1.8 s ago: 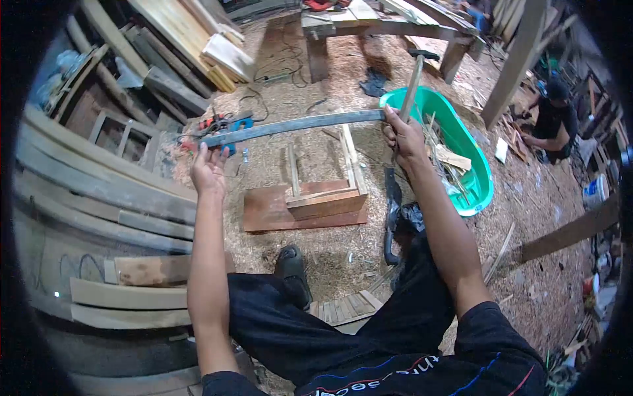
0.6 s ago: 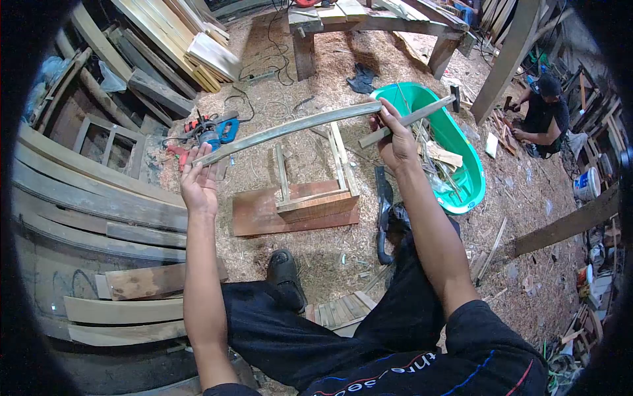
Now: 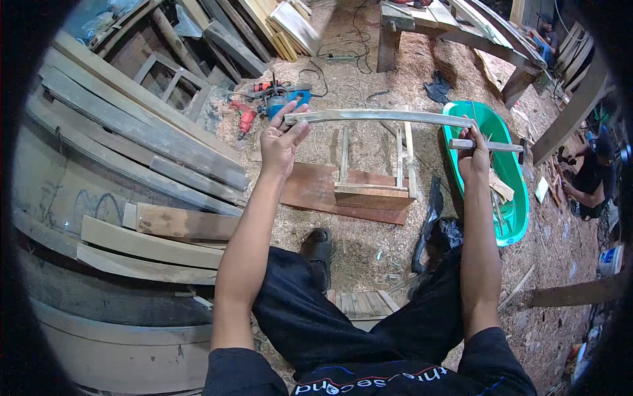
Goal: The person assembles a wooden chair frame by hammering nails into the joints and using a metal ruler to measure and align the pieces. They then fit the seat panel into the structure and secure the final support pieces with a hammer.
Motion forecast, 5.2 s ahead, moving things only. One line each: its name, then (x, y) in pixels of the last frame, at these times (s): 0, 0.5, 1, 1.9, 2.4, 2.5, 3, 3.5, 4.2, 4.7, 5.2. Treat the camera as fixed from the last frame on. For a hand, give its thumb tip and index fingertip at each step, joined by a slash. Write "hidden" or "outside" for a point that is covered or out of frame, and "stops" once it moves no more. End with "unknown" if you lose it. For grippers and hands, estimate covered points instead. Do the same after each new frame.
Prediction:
thin grey-blue wooden slat: (379, 115) (399, 129) (429, 149) (417, 159) (408, 146) (406, 151) (404, 154) (404, 151) (406, 149) (406, 150) (390, 140)
wooden-handled hammer: (489, 147) (485, 145) (481, 143) (481, 142) (487, 144) (487, 143) (483, 141) (479, 140) (478, 141) (476, 142) (459, 139)
left hand: (302, 122)/(294, 104) (318, 131)/(317, 131) (361, 168)/(365, 172) (412, 187)/(411, 185) (406, 171)/(406, 170) (408, 170)/(408, 170) (403, 170)/(404, 172) (403, 169)/(405, 171) (407, 168)/(406, 168) (407, 168)/(407, 168) (390, 164)/(391, 164)
right hand: (474, 128)/(470, 118) (479, 125)/(467, 121) (458, 131)/(456, 133) (467, 142)/(463, 146) (474, 148)/(468, 154) (475, 145)/(469, 150) (471, 141)/(464, 148) (467, 142)/(461, 148) (466, 144)/(460, 150) (464, 145)/(459, 151) (452, 160)/(454, 169)

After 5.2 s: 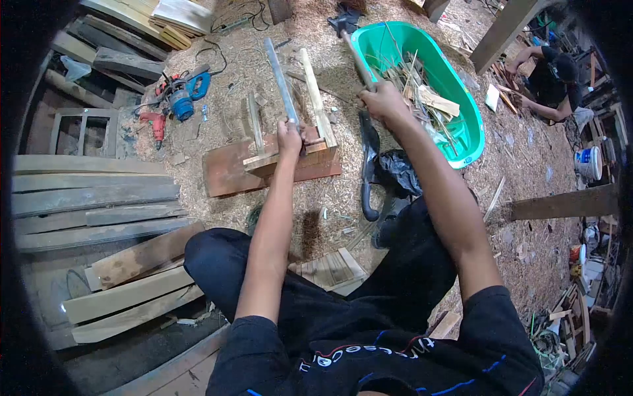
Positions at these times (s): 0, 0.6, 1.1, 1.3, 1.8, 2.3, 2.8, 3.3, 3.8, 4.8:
thin grey-blue wooden slat: (285, 94) (212, 140) (259, 139) (276, 157) (311, 191) (326, 199) (323, 195) (317, 188) (304, 191) (208, 163)
wooden-handled hammer: (361, 65) (318, 109) (374, 110) (385, 110) (412, 122) (398, 160) (384, 159) (381, 155) (392, 146) (293, 143)
left hand: (293, 119)/(295, 119) (247, 128)/(242, 122) (291, 141)/(285, 141) (336, 155)/(323, 134) (342, 166)/(334, 161) (356, 178)/(350, 176) (351, 173)/(348, 168) (350, 166)/(340, 163) (345, 165)/(337, 161) (270, 171)/(272, 149)
right hand: (358, 93)/(366, 102) (296, 148)/(296, 137) (353, 126)/(354, 138) (369, 131)/(371, 142) (396, 138)/(395, 148) (409, 175)/(408, 172) (390, 172)/(390, 170) (389, 165)/(388, 165) (388, 160)/(392, 160) (286, 160)/(296, 169)

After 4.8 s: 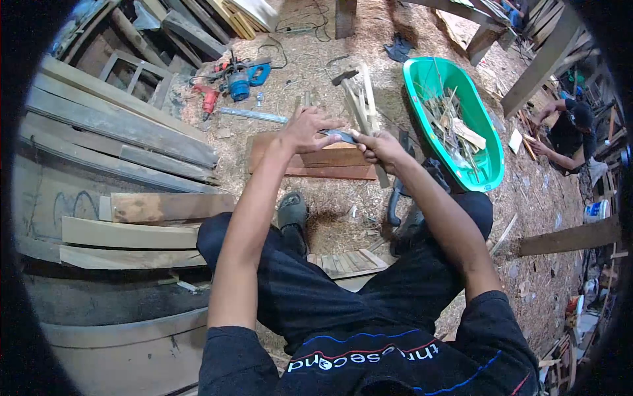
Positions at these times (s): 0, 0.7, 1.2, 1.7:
thin grey-blue wooden slat: (285, 121) (332, 103) (328, 108) (327, 109)
wooden-handled hammer: (362, 123) (367, 135) (357, 143) (355, 153)
partly built wooden chair frame: (333, 142) (339, 140) (363, 146) (362, 145)
left hand: (338, 141)/(342, 126) (310, 152)/(307, 138) (334, 158)/(333, 148) (340, 145)/(341, 145)
right hand: (354, 135)/(359, 145) (355, 138)/(357, 145) (346, 147)/(346, 152) (344, 155)/(345, 162)

